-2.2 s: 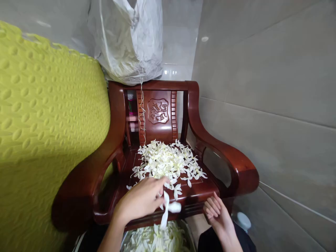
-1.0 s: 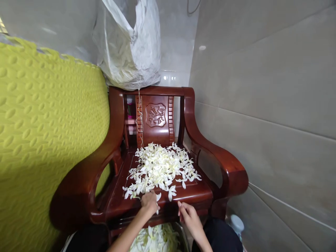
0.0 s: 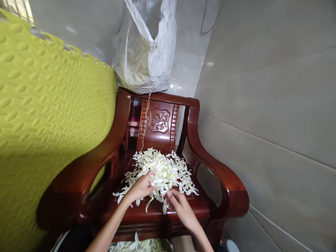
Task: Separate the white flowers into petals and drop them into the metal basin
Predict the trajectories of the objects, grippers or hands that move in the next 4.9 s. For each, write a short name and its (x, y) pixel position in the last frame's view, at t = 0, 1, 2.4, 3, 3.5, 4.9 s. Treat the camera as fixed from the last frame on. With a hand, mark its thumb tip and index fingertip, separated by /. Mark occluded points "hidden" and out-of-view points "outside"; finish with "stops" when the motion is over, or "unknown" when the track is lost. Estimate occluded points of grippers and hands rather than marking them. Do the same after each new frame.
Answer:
white flower: (155, 183) (146, 168) (154, 191) (153, 193) (157, 202) (152, 202)
left hand: (155, 186)/(155, 178) (146, 171)/(145, 166) (151, 190)/(151, 194) (148, 190)/(145, 195) (150, 194)/(148, 198) (153, 193)/(152, 198)
right hand: (169, 192)/(166, 201) (151, 189)/(153, 180) (156, 191)/(159, 189) (154, 196)/(159, 192) (156, 208)/(166, 201) (155, 199)/(153, 203)

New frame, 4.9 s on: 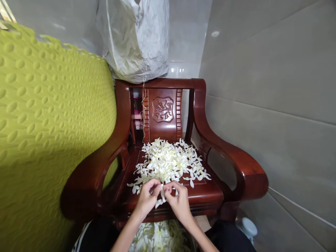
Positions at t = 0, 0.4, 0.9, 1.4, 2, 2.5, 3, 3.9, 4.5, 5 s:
white flower: (162, 193) (160, 189) (167, 186) (165, 186) (165, 189) (159, 192) (158, 192) (158, 197) (165, 198) (162, 199)
left hand: (162, 184)/(161, 188) (160, 184)/(160, 188) (166, 190)/(164, 195) (162, 184)/(161, 190) (163, 186)/(159, 190) (162, 190)/(159, 193) (162, 187)/(157, 192) (161, 185)/(156, 193) (162, 187)/(161, 194) (159, 186)/(161, 192)
right hand: (164, 190)/(163, 194) (161, 189)/(161, 190) (166, 185)/(167, 185) (169, 182)/(169, 185) (164, 188)/(165, 183) (162, 195)/(161, 188) (161, 194)/(162, 195) (160, 196)/(159, 198) (163, 188)/(162, 197) (161, 189)/(159, 197)

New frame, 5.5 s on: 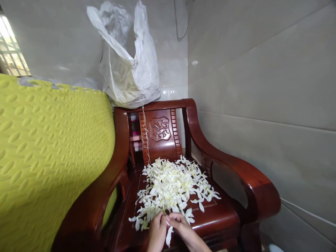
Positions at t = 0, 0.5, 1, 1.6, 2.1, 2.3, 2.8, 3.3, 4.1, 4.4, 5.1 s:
white flower: (169, 229) (169, 227) (169, 228) (169, 221) (170, 223) (169, 220) (169, 201) (171, 180) (173, 183) (165, 181) (171, 179)
left hand: (164, 216)/(168, 217) (166, 216)/(168, 215) (161, 215)/(164, 215) (167, 204)/(166, 214) (168, 208)/(168, 221) (163, 206)/(160, 222) (160, 199)/(159, 207) (164, 189)/(162, 197) (164, 178)/(162, 188) (157, 180)/(153, 192) (163, 184)/(163, 191)
right hand: (167, 219)/(167, 225) (167, 219)/(167, 227) (166, 219)/(166, 230) (168, 213)/(167, 224) (170, 218)/(171, 229) (171, 214)/(173, 221) (171, 202)/(168, 187) (174, 182)/(175, 161) (174, 176)/(181, 172) (169, 179)/(178, 177) (173, 172)/(180, 172)

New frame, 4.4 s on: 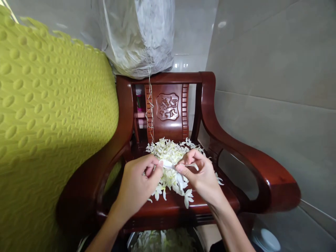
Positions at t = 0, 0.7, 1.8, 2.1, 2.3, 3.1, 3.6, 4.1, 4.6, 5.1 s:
white flower: (173, 169) (181, 167) (173, 163) (175, 164) (175, 164) (177, 158) (178, 160) (180, 164) (164, 181) (164, 178)
left hand: (163, 166)/(157, 179) (170, 172)/(170, 180) (159, 161)/(161, 164) (165, 165)/(165, 171) (165, 163)/(164, 172) (178, 171)/(175, 177) (177, 170)/(176, 176) (182, 177)/(180, 174) (159, 183)/(164, 188) (158, 192)/(163, 195)
right hand: (178, 166)/(190, 166) (184, 160)/(193, 159) (179, 165)/(181, 154) (176, 166)/(182, 158) (176, 166)/(183, 161) (178, 158)/(186, 151) (178, 160)/(187, 158) (183, 157)/(190, 157) (162, 184)/(169, 179) (162, 177)/(165, 173)

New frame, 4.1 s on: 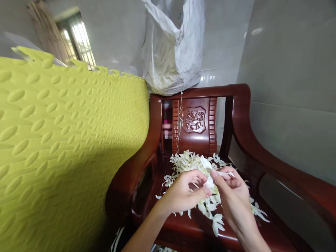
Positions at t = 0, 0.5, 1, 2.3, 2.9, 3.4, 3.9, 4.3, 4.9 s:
white flower: (211, 178) (196, 191) (194, 189) (213, 195) (199, 195) (199, 189) (196, 188) (201, 193) (201, 195)
left hand: (213, 191)/(211, 188) (191, 191)/(195, 198) (189, 201)/(193, 205) (200, 202)/(201, 212) (198, 200)/(194, 195) (199, 188)/(197, 195) (200, 190)/(194, 199) (206, 192)/(201, 200) (209, 201)/(204, 198)
right hand: (214, 171)/(221, 174) (194, 192)/(200, 190) (193, 187)/(196, 184) (212, 196)/(220, 199) (203, 199)/(200, 197) (206, 195)/(209, 189) (204, 225)/(198, 215) (217, 205)/(219, 214) (214, 200)/(215, 220)

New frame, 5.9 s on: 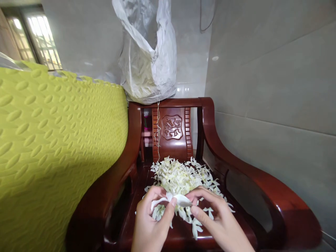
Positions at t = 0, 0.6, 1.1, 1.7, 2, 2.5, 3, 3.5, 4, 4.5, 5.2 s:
white flower: (174, 200) (181, 210) (175, 200) (188, 208) (186, 211) (167, 214) (186, 216) (183, 224) (181, 221) (187, 238) (184, 237)
left hand: (175, 198)/(170, 199) (183, 210)/(178, 209) (180, 201)/(174, 198) (187, 208)/(186, 213) (188, 215)/(180, 217) (173, 216)/(176, 214) (189, 220)/(190, 220) (181, 223)/(178, 241) (178, 218)/(176, 225) (188, 242)/outside (183, 239)/(175, 250)
right hand: (188, 204)/(188, 204) (190, 211)/(191, 209) (187, 202)/(196, 207) (198, 206)/(201, 210) (198, 204)/(199, 209) (181, 208)/(180, 212) (194, 212)/(189, 209) (192, 231)/(194, 230) (192, 222)/(193, 222) (192, 235)/(196, 236) (189, 234)/(192, 238)

